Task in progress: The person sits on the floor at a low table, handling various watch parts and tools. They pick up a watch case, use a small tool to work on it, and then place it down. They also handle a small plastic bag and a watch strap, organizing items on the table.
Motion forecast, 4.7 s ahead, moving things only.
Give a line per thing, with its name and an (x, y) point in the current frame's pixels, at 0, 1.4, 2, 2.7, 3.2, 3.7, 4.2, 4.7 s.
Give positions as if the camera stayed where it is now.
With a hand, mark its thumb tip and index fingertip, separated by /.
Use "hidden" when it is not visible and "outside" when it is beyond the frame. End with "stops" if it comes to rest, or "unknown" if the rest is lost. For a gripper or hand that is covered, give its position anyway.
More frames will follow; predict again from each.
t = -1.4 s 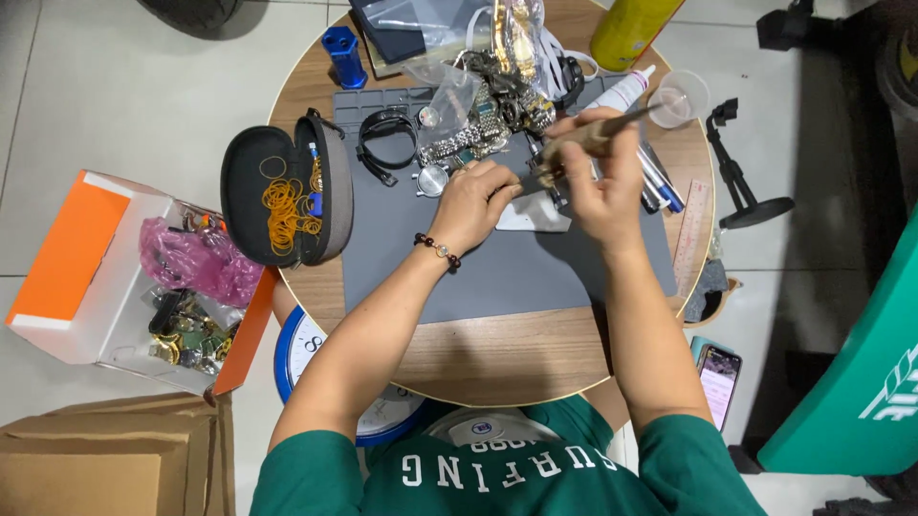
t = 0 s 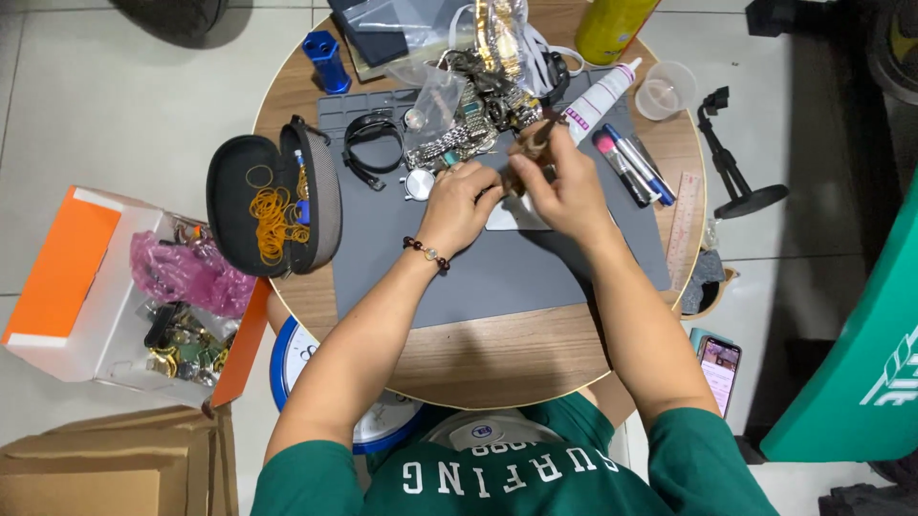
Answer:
wooden-handled pointed tool: (539, 140) (568, 139) (565, 134) (544, 219) stops
left hand: (501, 188)/(503, 187) (501, 189)/(503, 188) (501, 183)/(502, 182) (504, 183)/(504, 184) (518, 197)/(515, 196) (494, 177)/(496, 171) (494, 180)/(494, 176) (486, 174)/(492, 169)
right hand: (522, 151)/(538, 132) (538, 148)/(553, 125) (541, 149)/(554, 127) (518, 174)/(523, 178) (519, 188)/(531, 192) (493, 158)/(512, 155) (497, 167)/(516, 167) (485, 159)/(513, 168)

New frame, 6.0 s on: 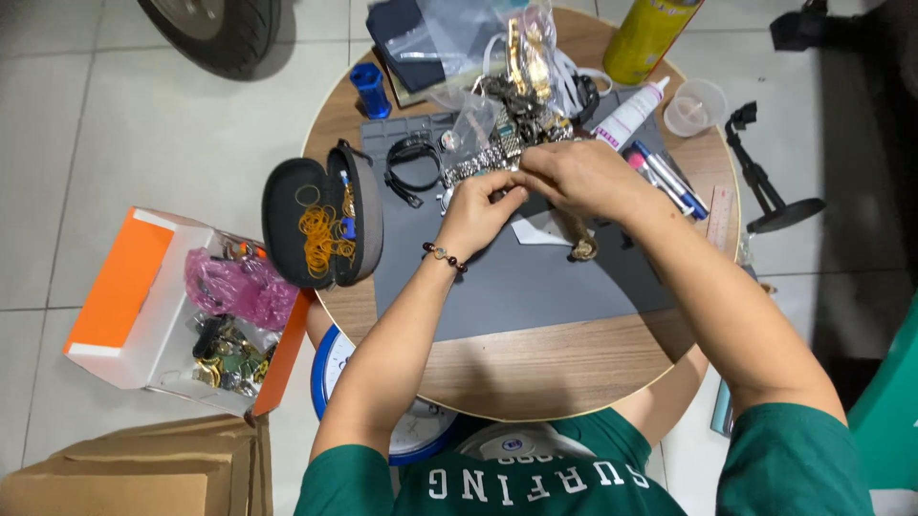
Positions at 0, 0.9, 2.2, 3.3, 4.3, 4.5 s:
left hand: (521, 192)/(529, 185) (516, 183)/(514, 188) (520, 185)/(524, 186) (517, 188)/(527, 184) (533, 205)/(534, 203) (534, 204)/(537, 203)
right hand: (518, 180)/(534, 180) (514, 167)/(539, 171) (531, 177)/(527, 178) (517, 175)/(537, 177) (541, 193)/(544, 191) (542, 195)/(547, 193)

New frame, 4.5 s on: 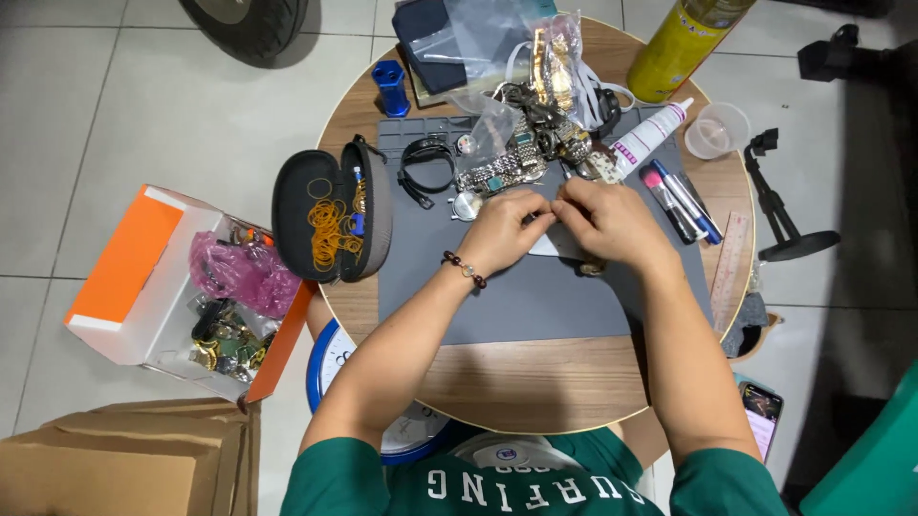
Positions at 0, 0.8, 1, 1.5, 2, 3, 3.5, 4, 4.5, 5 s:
wooden-handled pointed tool: (590, 265) (590, 265) (590, 265) (590, 265) (590, 265) (590, 265) (590, 265) (590, 265) (587, 260) (647, 202)
silver watch case: hidden hidden (541, 184) (538, 183) (535, 182) (478, 161) (489, 167) (532, 194) (528, 177) (517, 173)
left hand: (549, 215)/(552, 213) (543, 205)/(548, 205) (543, 197)/(548, 197) (546, 203)/(553, 203) (540, 198)/(546, 198) (466, 145)/(471, 141) (479, 154)/(486, 152) (536, 198)/(527, 179) (532, 186)/(539, 176) (524, 180)/(529, 172)
right hand: (558, 206)/(564, 204) (548, 190)/(558, 199) (560, 180)/(558, 178) (549, 191)/(557, 196) (546, 184)/(545, 178) (548, 209)/(547, 207) (545, 201)/(548, 182) (559, 193)/(560, 189) (571, 236)/(584, 218) (632, 182)/(608, 161)

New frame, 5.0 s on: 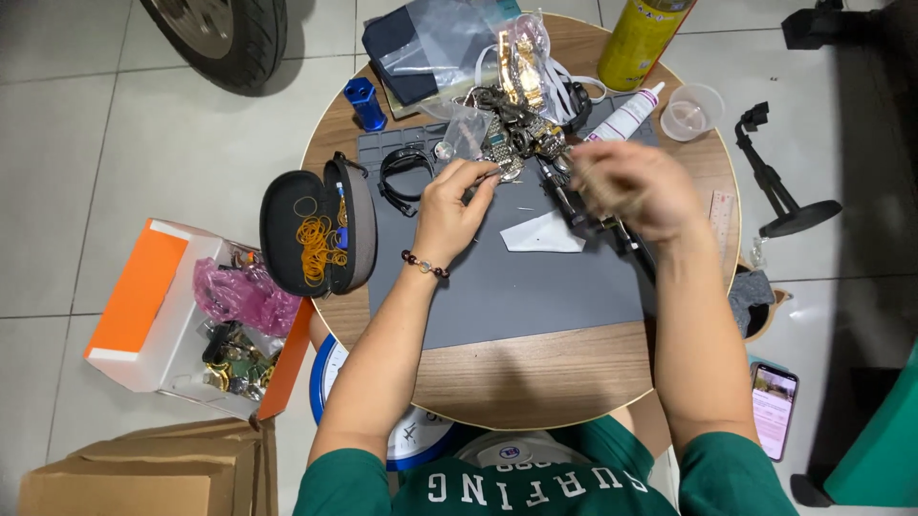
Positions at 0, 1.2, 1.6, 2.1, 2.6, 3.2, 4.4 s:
wooden-handled pointed tool: (607, 189) (708, 121) (704, 114) (720, 118) (601, 155) (591, 151) (556, 172)
silver watch case: (492, 173) hidden hidden (502, 217) stops
brown leather watch strap: (578, 144) (578, 144) (590, 145) (597, 138) (513, 115) (523, 147) (505, 150)
left hand: (495, 180)/(499, 172) (538, 228)/(539, 225) (553, 157)/(585, 145) (576, 135)/(591, 138) (487, 111)/(483, 108) (524, 168)/(510, 140) (497, 149)/(506, 131)
right hand: (600, 172)/(576, 154) (670, 106)/(689, 90) (720, 102)/(715, 78) (713, 103)/(722, 88) (581, 106)/(567, 114) (552, 152)/(554, 141) (553, 170)/(529, 147)

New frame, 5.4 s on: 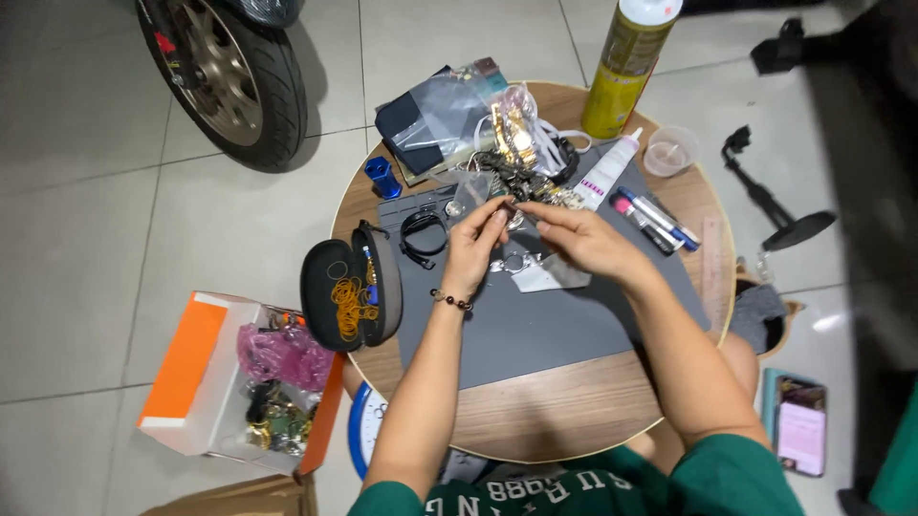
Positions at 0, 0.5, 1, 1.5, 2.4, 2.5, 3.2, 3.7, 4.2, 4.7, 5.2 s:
wooden-handled pointed tool: (542, 229) (560, 227) (554, 249) (557, 244) (538, 231) (538, 230) (521, 227) (517, 226) (515, 224) (524, 228) (536, 227)
brown leather watch strap: (503, 209) (461, 216) (494, 215) (494, 217) (497, 214) (497, 214) (497, 216) (494, 215) (493, 214) (493, 213) (510, 210)
left hand: (503, 215)/(509, 198) (458, 204)/(458, 191) (501, 222)/(493, 205) (501, 223)/(494, 205) (502, 222)/(496, 205) (502, 222)/(496, 205) (504, 221)/(498, 204) (500, 221)/(495, 204) (499, 220)/(493, 204) (499, 219)/(492, 210) (523, 216)/(514, 191)
right hand: (542, 227)/(521, 209) (542, 230)/(544, 212) (547, 227)/(528, 236) (548, 220)/(530, 233) (545, 233)/(519, 216) (545, 231)/(518, 215) (536, 236)/(515, 210) (531, 238)/(512, 210) (528, 235)/(510, 210) (539, 237)/(511, 211) (541, 227)/(525, 200)

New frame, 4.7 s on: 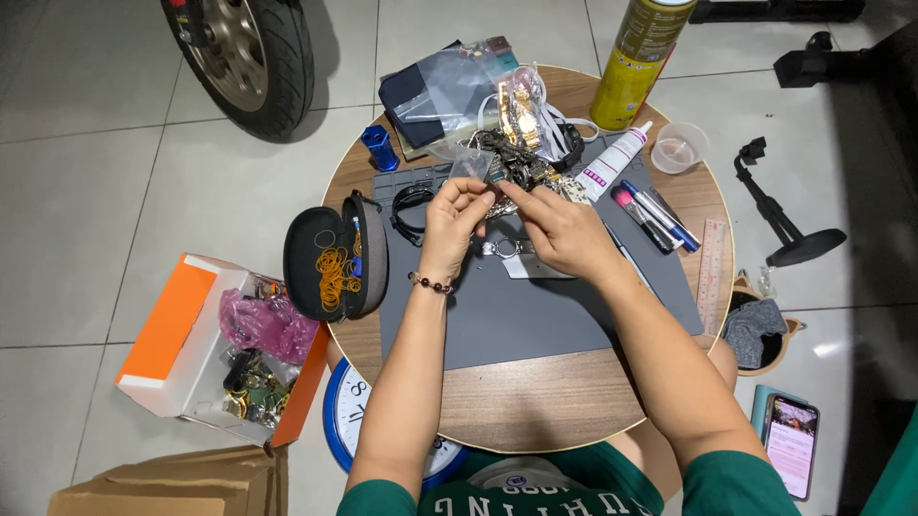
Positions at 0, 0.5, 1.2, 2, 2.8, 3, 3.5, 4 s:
wooden-handled pointed tool: (514, 206) (527, 207) (530, 200) (557, 223) (548, 228) (549, 227) (551, 228) (538, 213)
brown leather watch strap: (485, 191) (502, 188) (504, 186) (491, 194) (505, 186) stops
left hand: (490, 197)/(485, 188) (515, 195)/(508, 168) (513, 193)/(506, 176) (491, 183)/(499, 177) (499, 185)/(500, 175) stops
right hand: (529, 217)/(501, 187) (532, 208)/(518, 177) (533, 204)/(520, 174) (548, 203)/(532, 174) (540, 213)/(521, 188) stops

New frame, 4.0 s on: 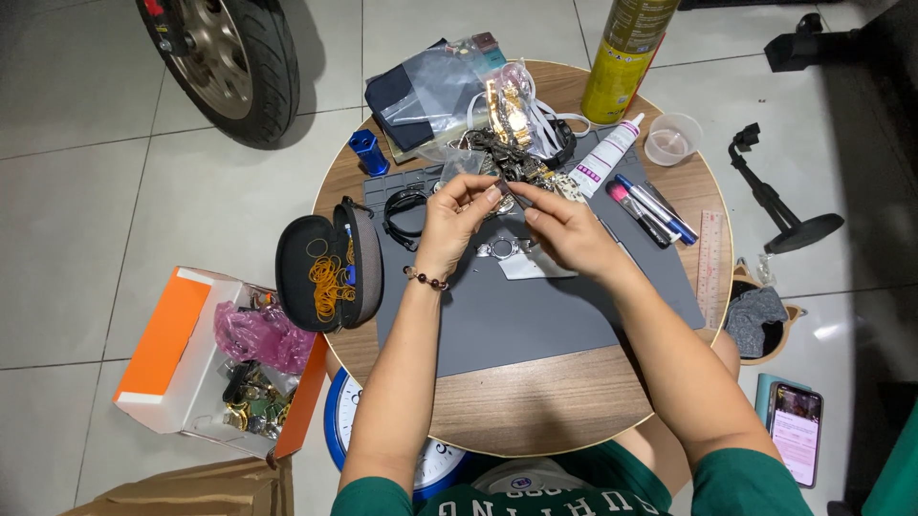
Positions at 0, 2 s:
left hand: (496, 191)/(494, 176) outside
right hand: (530, 214)/(510, 186) (541, 194)/(525, 171)

